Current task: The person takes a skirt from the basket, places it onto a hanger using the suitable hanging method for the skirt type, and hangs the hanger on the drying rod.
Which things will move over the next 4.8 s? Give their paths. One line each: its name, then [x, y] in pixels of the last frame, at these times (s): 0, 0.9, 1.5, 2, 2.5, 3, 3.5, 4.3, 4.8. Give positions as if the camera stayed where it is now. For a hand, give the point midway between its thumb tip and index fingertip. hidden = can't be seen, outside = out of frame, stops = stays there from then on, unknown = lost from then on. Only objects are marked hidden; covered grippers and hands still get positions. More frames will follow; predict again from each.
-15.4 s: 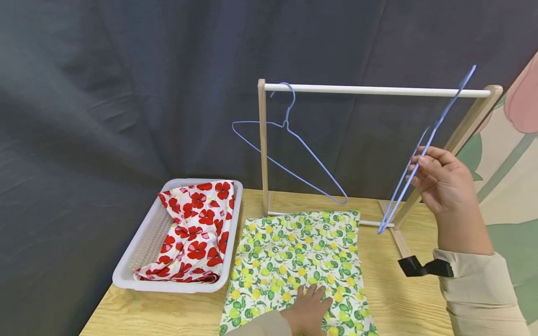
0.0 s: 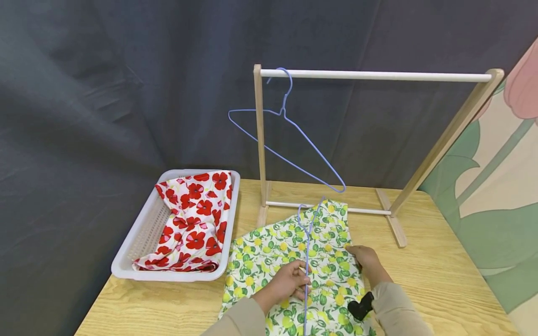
blue wire hanger: [307, 259] [305, 257] [302, 255] [296, 257] [287, 256] [289, 253] [294, 252] [304, 251] [309, 250]
green and yellow lemon-print garment: [301, 261] [304, 260] [308, 261] [308, 262] [309, 265] [308, 268] stops
left hand: [317, 274] [316, 270] [314, 270] [308, 272] [299, 271] [300, 267] [302, 266] [311, 270] [315, 270]
right hand: [354, 247] [354, 232] [354, 223] [358, 220] [368, 225] [374, 240] [370, 254] [364, 264] [346, 251]

